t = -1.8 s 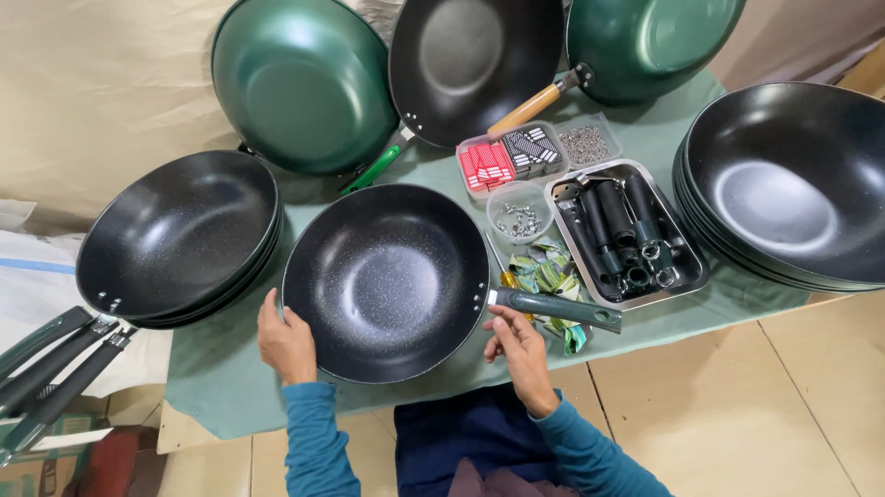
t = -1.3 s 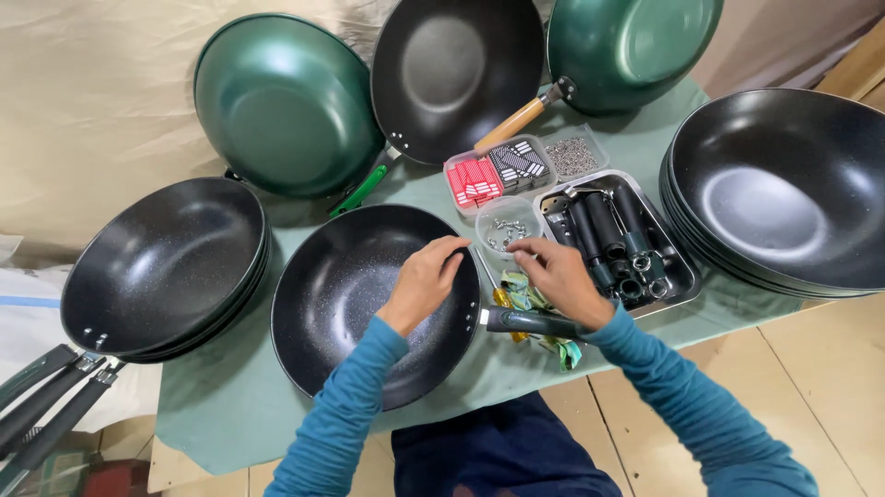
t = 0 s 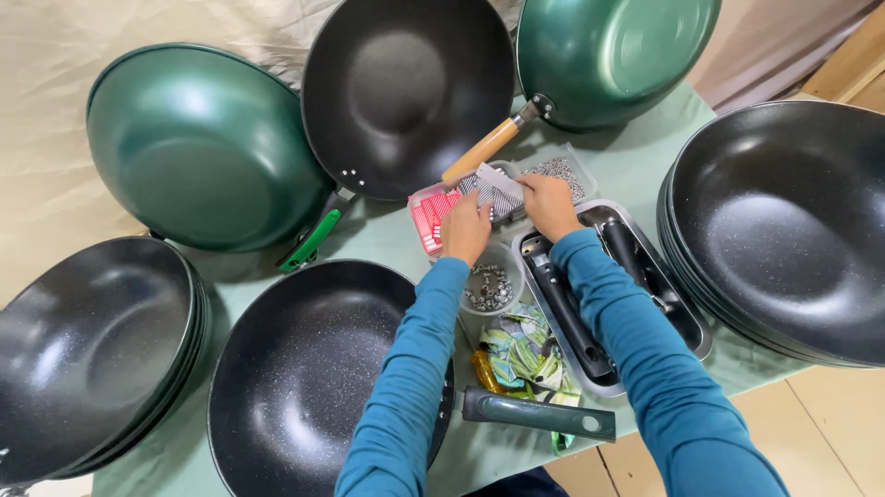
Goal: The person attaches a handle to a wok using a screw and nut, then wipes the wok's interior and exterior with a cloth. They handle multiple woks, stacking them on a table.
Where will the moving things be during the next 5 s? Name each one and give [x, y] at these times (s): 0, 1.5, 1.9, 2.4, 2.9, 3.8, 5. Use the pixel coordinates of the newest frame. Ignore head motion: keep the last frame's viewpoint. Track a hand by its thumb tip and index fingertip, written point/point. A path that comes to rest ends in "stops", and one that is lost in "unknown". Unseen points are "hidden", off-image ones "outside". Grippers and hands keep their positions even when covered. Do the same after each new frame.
black and white striped tag: [499, 181] [471, 255] [446, 392] outside outside outside outside
small metal ball chain: hidden [540, 180] [521, 380] outside outside outside outside
left hand: [489, 204]/[478, 192] [466, 251]/[465, 239] [442, 401]/[454, 360] outside outside outside outside/[461, 476]
right hand: [527, 186]/[512, 182] [544, 167]/[543, 161] [526, 372]/[522, 362] outside outside outside outside

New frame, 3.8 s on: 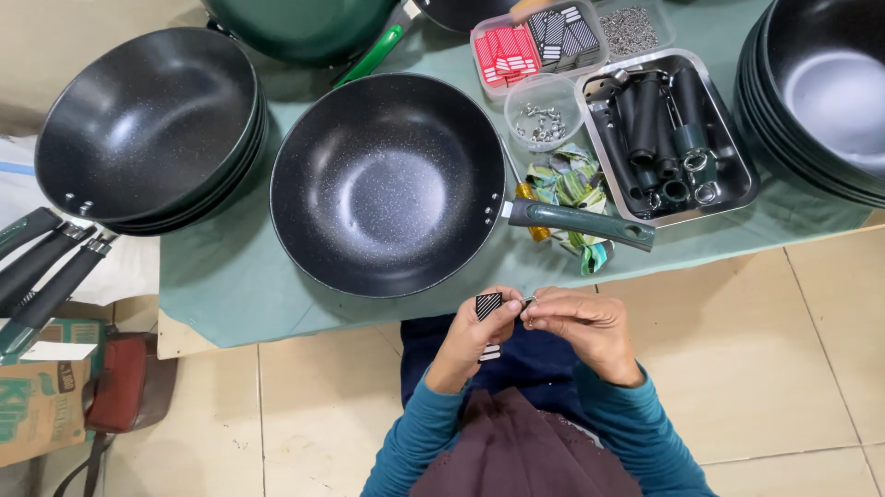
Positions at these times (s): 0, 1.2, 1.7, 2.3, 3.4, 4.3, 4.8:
black and white striped tag: [488, 320] [516, 323] [518, 324] [516, 325] [519, 324] [534, 317] [519, 307]
small metal ball chain: [527, 302] [514, 287] [515, 289] [513, 288] [518, 303] [518, 292] [504, 289]
left hand: [516, 303]/[521, 301] [495, 300]/[516, 257] [499, 299]/[524, 257] [498, 295]/[524, 257] [519, 309]/[516, 304] [517, 304]/[514, 297] [497, 296]/[494, 297]
right hand: [533, 324]/[532, 315] [518, 296]/[519, 292] [520, 288]/[518, 287] [518, 290]/[517, 285] [519, 306]/[520, 302] [519, 297]/[521, 296] [521, 299]/[516, 295]

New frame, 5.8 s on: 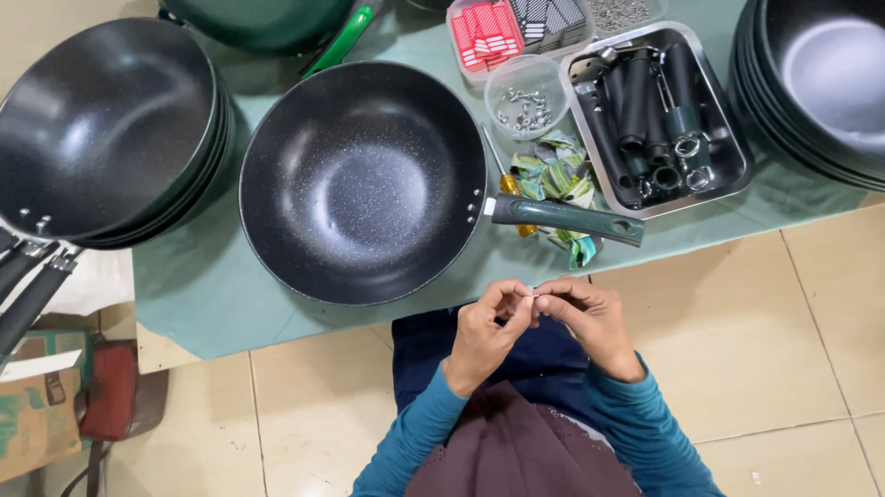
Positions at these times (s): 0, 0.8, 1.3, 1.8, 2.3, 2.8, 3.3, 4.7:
black and white striped tag: [535, 306] [583, 289] [611, 279] [591, 273] [598, 277] [598, 279] [598, 280] hidden
small metal ball chain: [534, 293] [616, 277] [598, 284] [584, 283] [588, 285] [604, 276] hidden hidden
left hand: [528, 300]/[530, 295] [620, 280]/[619, 277] [588, 265]/[585, 268] [549, 263]/[552, 264] [572, 279]/[570, 280] [606, 279]/[607, 278] [629, 246]/[637, 232] [643, 243]/[629, 235]
right hand: [537, 301]/[534, 297] [615, 287]/[615, 276] [612, 295]/[611, 293] [611, 289]/[613, 289] [607, 289]/[612, 280] [600, 279]/[602, 273] [622, 246]/[620, 253] [605, 242]/[600, 234]

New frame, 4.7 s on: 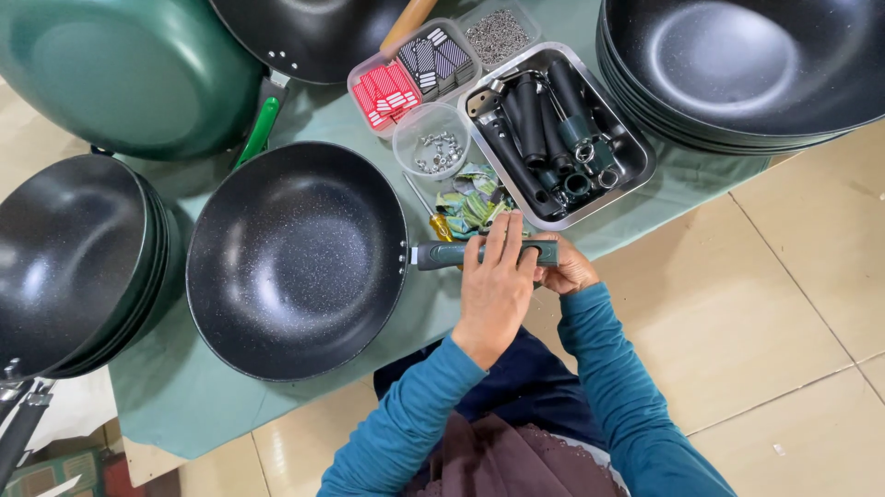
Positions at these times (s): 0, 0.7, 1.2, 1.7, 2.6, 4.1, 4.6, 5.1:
right hand: [535, 252]/[530, 246] [535, 257]/[532, 255] [538, 254]/[533, 254] [535, 255]/[534, 255] [541, 255]/[533, 246] [541, 256]/[537, 247] [540, 258]/[539, 250] [556, 251]/[555, 246]

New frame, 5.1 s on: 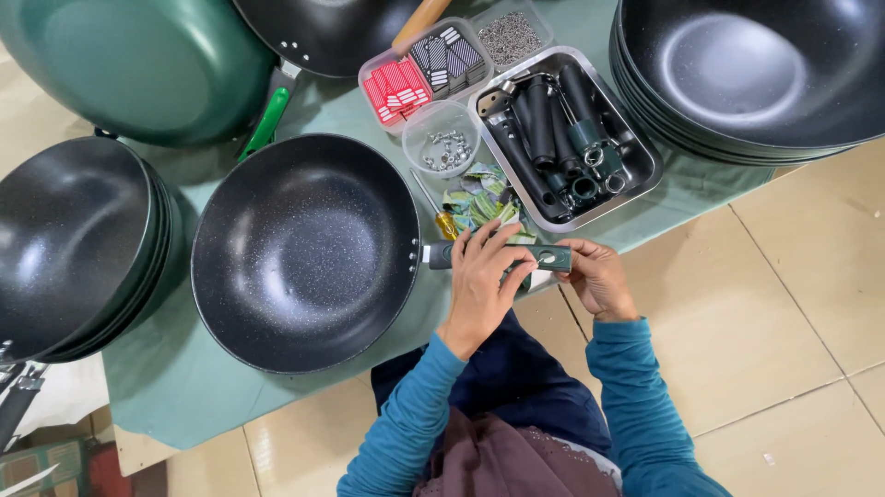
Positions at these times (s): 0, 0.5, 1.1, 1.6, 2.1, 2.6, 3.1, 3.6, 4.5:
small metal ball chain: [545, 261] [549, 267] [544, 286] [538, 266] [539, 268] [551, 260] [543, 257] [554, 257] [553, 259]
left hand: [537, 262]/[530, 261] [531, 259]/[527, 258] [545, 254]/[537, 254] [532, 259]/[524, 256] [536, 257]/[526, 255] [550, 253]/[542, 250] [540, 255]/[541, 246] [550, 256]/[547, 251] [551, 263]/[545, 260]
right hand: [559, 252]/[558, 247] [567, 273]/[571, 261] [549, 289]/[553, 281] [549, 274]/[549, 266] [548, 272]/[549, 266] [555, 267]/[556, 258] [550, 258]/[549, 254] [556, 262]/[557, 257] [557, 262]/[559, 258]

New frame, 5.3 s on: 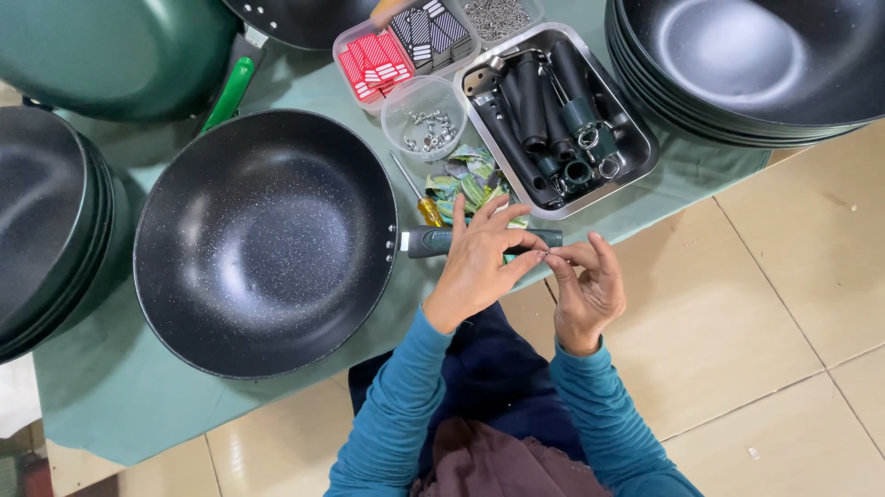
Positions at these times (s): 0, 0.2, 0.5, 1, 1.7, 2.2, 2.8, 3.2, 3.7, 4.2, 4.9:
right hand: [545, 255]/[592, 230] [541, 250]/[571, 236] [539, 248]/[550, 242] [544, 248]/[547, 241] [538, 246]/[545, 244] [542, 247]/[552, 242] [546, 248]/[548, 245] stops

